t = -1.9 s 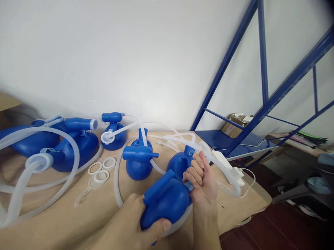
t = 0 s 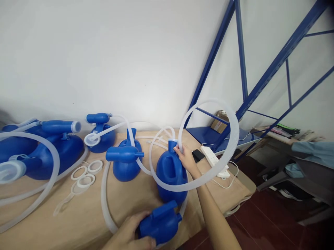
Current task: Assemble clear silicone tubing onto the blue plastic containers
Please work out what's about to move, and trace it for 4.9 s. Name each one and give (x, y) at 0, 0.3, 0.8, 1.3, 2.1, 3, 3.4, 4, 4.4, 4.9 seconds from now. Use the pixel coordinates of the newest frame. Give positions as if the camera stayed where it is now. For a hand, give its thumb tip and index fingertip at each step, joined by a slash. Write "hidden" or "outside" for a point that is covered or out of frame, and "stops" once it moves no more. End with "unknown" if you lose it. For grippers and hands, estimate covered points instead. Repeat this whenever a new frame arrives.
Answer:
blue plastic funnel with hook: (160, 224) (176, 219) (171, 190) (188, 181) (189, 182) (188, 182) (189, 184) (192, 184) (200, 183) (199, 184)
blue plastic jug: (171, 176) (171, 174) (170, 168) (167, 172) (170, 177) (171, 177) (170, 176) (171, 176) (175, 178) (175, 179)
clear silicone tube: (233, 144) (228, 143) (221, 132) (217, 128) (164, 114) (168, 113) (171, 113) (156, 104) (153, 105) (154, 106)
small white plastic cap: (173, 140) (172, 141) (171, 140) (164, 140) hidden hidden (165, 139) hidden hidden hidden
left hand: (154, 233)/(156, 209) (161, 195)/(172, 219) (159, 168)/(163, 200) (175, 160)/(179, 170) (167, 144)/(168, 137) (167, 140)/(168, 140) (161, 133)/(162, 131) (169, 140)/(160, 145) (170, 143)/(166, 150) (170, 142)/(165, 148)
right hand: (174, 147)/(175, 150) (174, 148)/(174, 151) (172, 153)/(174, 146) (165, 150)/(169, 140) (165, 152)/(166, 142) (165, 152)/(164, 142) (166, 152)/(165, 140) (165, 154)/(165, 147) (167, 158)/(166, 151) (167, 158)/(166, 152)

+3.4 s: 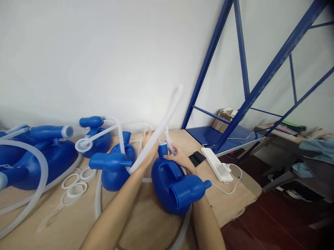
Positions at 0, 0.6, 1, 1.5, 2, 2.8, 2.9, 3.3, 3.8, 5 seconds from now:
blue plastic funnel with hook: (188, 191) (191, 192) (199, 192) (199, 192) (199, 192) (199, 192) (198, 192) (204, 189) (208, 187) hidden
blue plastic jug: (168, 183) (169, 183) (173, 185) (173, 186) (173, 186) (173, 186) (173, 186) (176, 185) (180, 187) (180, 193)
clear silicone tube: (168, 115) (152, 105) (148, 106) (149, 108) (145, 105) (137, 99) (136, 99) (129, 98) (116, 91) hidden
small white plastic cap: (162, 142) hidden hidden hidden hidden hidden hidden hidden (157, 164) (157, 167)
left hand: (158, 136)/(159, 133) (167, 143)/(157, 149) (167, 146)/(164, 154) (168, 146)/(162, 152) (166, 145)/(161, 152) (168, 146)/(156, 150) (168, 146)/(156, 151) (170, 151)/(157, 156) (164, 159)/(156, 163) (155, 176)/(155, 174)
right hand: (163, 156)/(162, 143) (162, 159)/(162, 150) (164, 163)/(163, 155) (164, 163)/(164, 156) (163, 164)/(164, 156) (163, 165)/(163, 156) (163, 165)/(163, 156) (166, 168)/(157, 156) (168, 175)/(156, 164) unknown

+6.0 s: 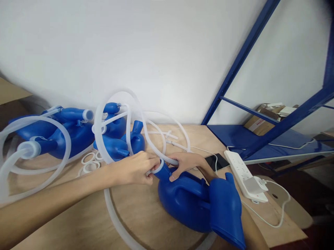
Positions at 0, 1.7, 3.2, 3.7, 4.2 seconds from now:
blue plastic funnel with hook: (226, 210) (216, 204) stops
clear silicone tube: (109, 98) (117, 112) (120, 121) (109, 122) (112, 119)
small white plastic cap: (159, 167) (84, 173) hidden hidden hidden
left hand: (146, 174)/(151, 173) (86, 185)/(84, 189) (136, 167)/(143, 162) (133, 167)/(136, 168) (119, 157)/(127, 159)
right hand: (170, 183)/(163, 172) (185, 145)/(182, 136) (162, 159)/(168, 157) unknown

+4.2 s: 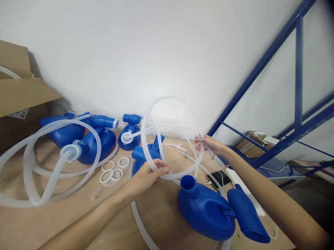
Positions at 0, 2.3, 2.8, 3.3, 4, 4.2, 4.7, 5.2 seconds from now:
blue plastic funnel with hook: (247, 213) (229, 206) (224, 203) (196, 161) (192, 158) stops
blue plastic jug: (206, 210) (193, 212) (189, 208) (180, 182) (171, 187) stops
clear silicone tube: (145, 132) (211, 164) (206, 164) (204, 149) (214, 149) stops
left hand: (170, 168)/(168, 169) (167, 208)/(174, 192) (163, 201)/(166, 188) (170, 191)/(167, 177) (126, 176)/(125, 176) (121, 156)/(118, 161) (128, 144)/(134, 131) (131, 144)/(128, 136)
right hand: (193, 141)/(195, 140) (216, 145)/(218, 145) (212, 138)/(213, 136) (197, 140)/(193, 139) (201, 151)/(198, 149) (197, 152)/(196, 150) (147, 141)/(148, 140) (127, 130)/(132, 135)

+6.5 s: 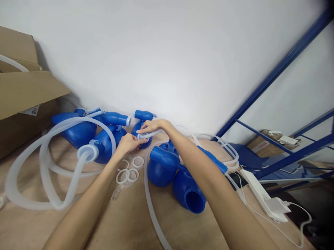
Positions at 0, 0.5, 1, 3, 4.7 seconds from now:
blue plastic jug: (142, 136) (142, 135) (142, 135) (142, 136) (146, 141)
translucent cap with sleeve: (141, 137) (142, 138) (141, 138) (147, 136) (146, 131)
left hand: (149, 141)/(139, 145) (148, 139)/(137, 144) (147, 138)/(137, 145) (147, 140)/(145, 133) (146, 140)/(142, 143)
right hand: (139, 133)/(141, 134) (140, 137)/(141, 135) (139, 138)/(140, 135) (133, 127)/(140, 132) unknown

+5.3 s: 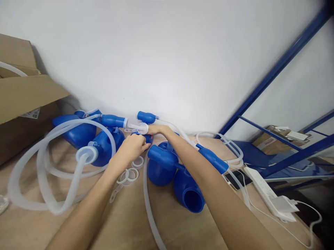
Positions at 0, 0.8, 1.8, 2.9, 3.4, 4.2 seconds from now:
blue plastic jug: (145, 140) (142, 141) (141, 140) (149, 145) stops
blue funnel with white rim: (147, 117) (142, 118) (139, 119) (168, 119) (172, 130) (175, 129)
translucent cap with sleeve: (142, 128) (147, 119) (144, 126) (176, 134) (183, 154) (198, 156)
clear silicone tube: (180, 132) (201, 138) (198, 144) (231, 170) (231, 186) (244, 171)
left hand: (147, 143)/(141, 148) (131, 129)/(132, 131) (143, 135)/(142, 133) unknown
right hand: (140, 138)/(139, 137) (150, 119)/(148, 114) (145, 124)/(145, 114) (181, 126)/(180, 108) (179, 137)/(179, 125) (178, 142)/(187, 121)

